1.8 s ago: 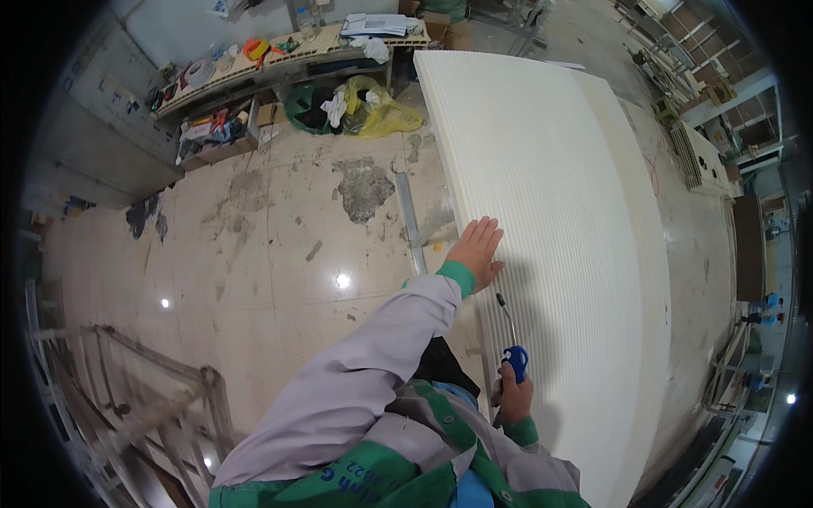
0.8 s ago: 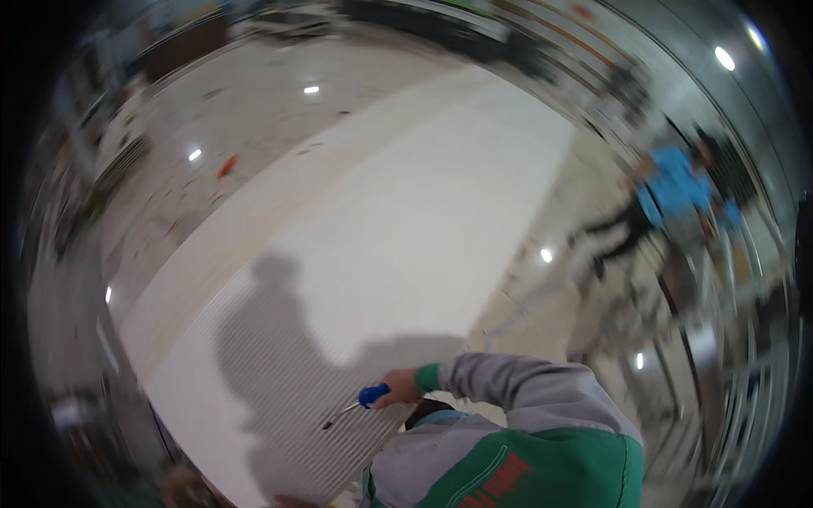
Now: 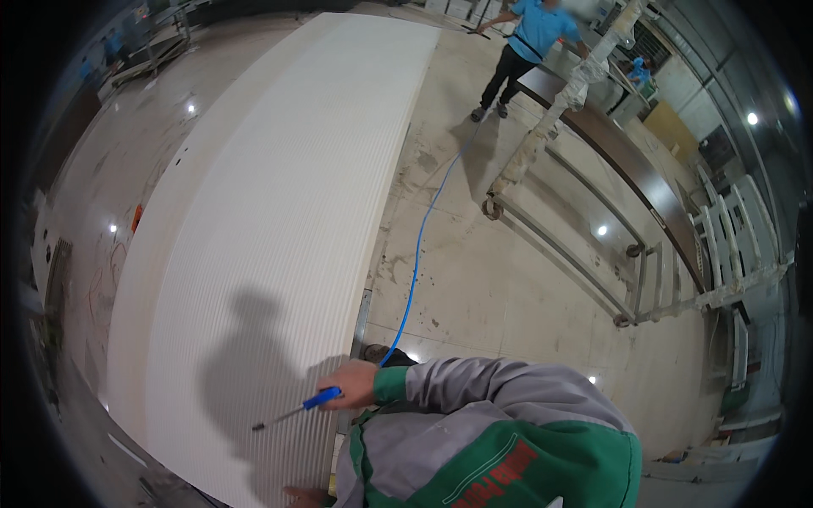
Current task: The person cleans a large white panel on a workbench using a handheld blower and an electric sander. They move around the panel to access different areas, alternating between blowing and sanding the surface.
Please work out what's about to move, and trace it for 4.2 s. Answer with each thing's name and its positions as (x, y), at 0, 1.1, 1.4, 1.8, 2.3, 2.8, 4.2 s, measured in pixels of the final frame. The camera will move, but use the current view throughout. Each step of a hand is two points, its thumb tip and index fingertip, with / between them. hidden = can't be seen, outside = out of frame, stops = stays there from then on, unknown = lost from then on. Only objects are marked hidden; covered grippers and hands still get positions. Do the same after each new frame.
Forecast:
blue air blow gun with hose: (323, 398) (512, 409) (517, 425) (515, 454) (528, 458) (523, 471) (510, 422)
left hand: (286, 478)/(279, 502) outside outside unknown
right hand: (328, 409)/(328, 394) (509, 410)/(514, 400) (517, 428)/(520, 417) (517, 456)/(518, 446) (525, 461)/(527, 453) (521, 476)/(524, 466) (495, 443)/(497, 431)

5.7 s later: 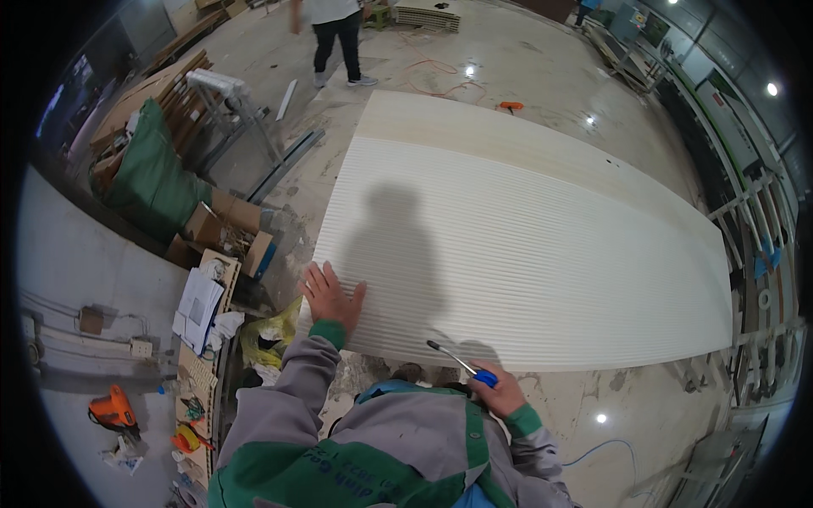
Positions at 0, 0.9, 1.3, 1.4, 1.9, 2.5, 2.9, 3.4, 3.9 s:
blue air blow gun with hose: (483, 376) (467, 345) (463, 337) (448, 321) (431, 152) (434, 207) (413, 290) (459, 414) (490, 455)
left hand: (359, 285)/(324, 264) (427, 280)/(436, 293) (409, 249)/(382, 220) (403, 220)/(377, 196) (381, 115)/(368, 123) (375, 119)/(371, 128) (350, 178)/(347, 192) (319, 271)/(315, 284) (314, 280)/(318, 292)
right hand: (475, 381)/(476, 367) (471, 366)/(459, 357) (474, 347)/(465, 343) (457, 330)/(452, 326) (432, 153)/(433, 167) (429, 213)/(425, 232) (418, 300)/(408, 311) (464, 427)/(451, 423) (490, 470)/(475, 467)

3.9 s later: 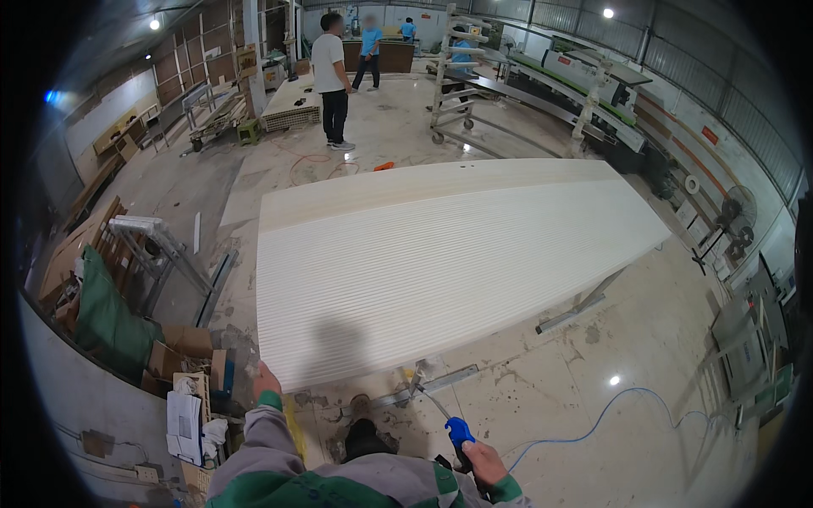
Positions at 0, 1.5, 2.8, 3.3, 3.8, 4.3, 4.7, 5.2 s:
blue air blow gun with hose: (459, 432) (430, 426) (350, 403) (350, 406) (377, 413) (402, 427) (395, 414) (394, 411)
left hand: (259, 359)/(269, 373) (261, 384)/(279, 381) (278, 350)/(263, 354) (273, 349)/(264, 357) (267, 364)/(272, 372) (280, 387)/(278, 383) (282, 388)/(280, 382) (296, 394)/(265, 370)
right hand: (466, 443)/(455, 449) (435, 439)/(429, 440) (356, 419)/(355, 410) (358, 414)/(358, 412) (387, 418)/(385, 421) (409, 438)/(404, 440) (399, 423)/(396, 423) (397, 419)/(396, 419)

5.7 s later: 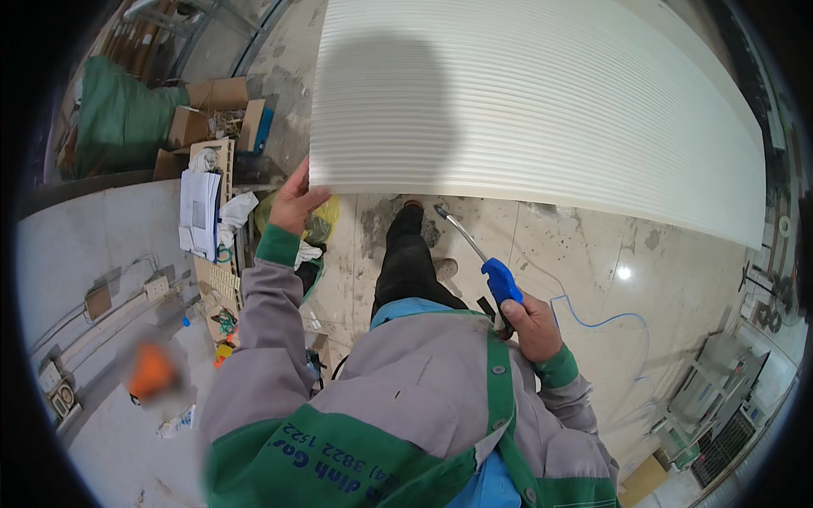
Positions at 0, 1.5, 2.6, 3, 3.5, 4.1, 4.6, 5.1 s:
blue air blow gun with hose: (500, 282) (464, 348) hidden hidden hidden hidden hidden hidden
left hand: (323, 187)/(318, 159) (336, 146)/(343, 163) (641, 174)/(648, 142) (721, 234)/(728, 219) (738, 239)/(743, 221) (752, 247)/(755, 233) (757, 205)/(758, 194) (758, 182)/(757, 176)
right hand: (503, 304)/(493, 285) (457, 368)/(459, 367) (582, 343)/(575, 346) (636, 328)/(629, 329) (693, 316)/(687, 317) (712, 299)/(706, 301) (733, 287)/(730, 288) (749, 242)/(746, 242)

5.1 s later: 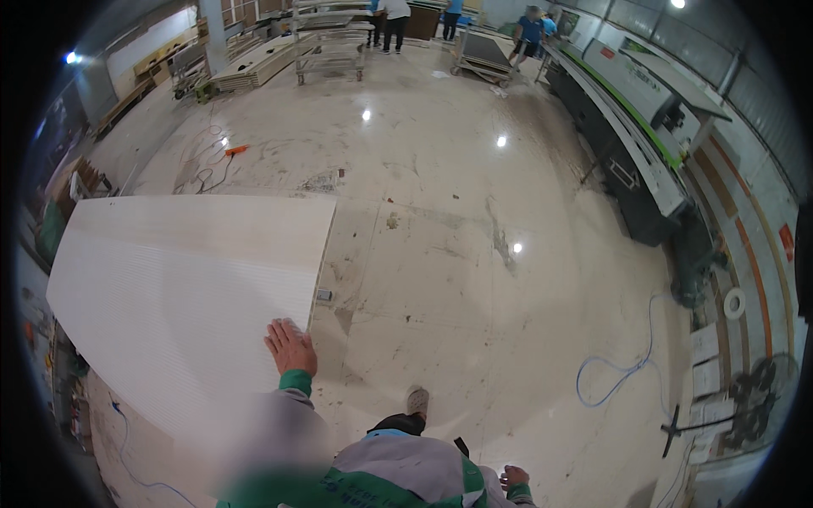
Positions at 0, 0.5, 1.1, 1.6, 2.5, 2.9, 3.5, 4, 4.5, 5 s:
teal electric sander: hidden hidden (142, 228) (142, 228) (142, 228) (142, 228) (142, 228) (142, 228) (145, 229) (152, 187)
left hand: (306, 335)/(284, 320) (305, 248)/(274, 252) (261, 249)/(242, 275) (230, 203)/(211, 223) (178, 236)/(181, 254) (124, 215)/(116, 230) (97, 208)/(86, 214) stops
right hand: (504, 464)/(502, 465) (515, 364)/(516, 367) (447, 200)/(449, 204) (377, 157)/(378, 160) (229, 147)/(233, 150) (200, 151)/(204, 152) (172, 179)/(176, 179) (150, 222)/(153, 218) (153, 230)/(156, 230) (155, 191)/(158, 191)

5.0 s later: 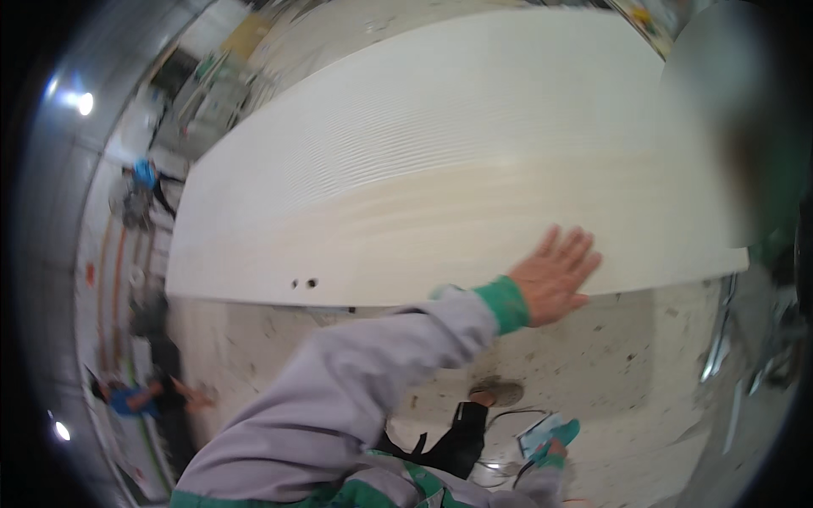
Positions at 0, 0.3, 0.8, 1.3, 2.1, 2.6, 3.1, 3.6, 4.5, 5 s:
teal electric sander: (549, 438) (569, 475) (259, 313) (199, 263) (161, 266) (160, 264) (151, 268) (165, 249) (161, 264) (204, 237)
left hand: (582, 302)/(591, 250) (428, 421)/(445, 389) (235, 365)/(235, 367) (192, 294)/(190, 280) (164, 245)/(168, 244) (164, 247)/(167, 249) (160, 256)/(164, 258) (167, 232)/(172, 230) (169, 248)/(173, 247) (174, 256)/(171, 256)
right hand: (553, 434)/(553, 436) (563, 485)/(582, 478) (259, 358)/(281, 336) (205, 272)/(212, 258) (170, 274)/(178, 257) (171, 267)/(176, 252) (164, 278)/(168, 263) (168, 255)/(175, 239) (171, 273)/(173, 251) (201, 236)/(201, 213)

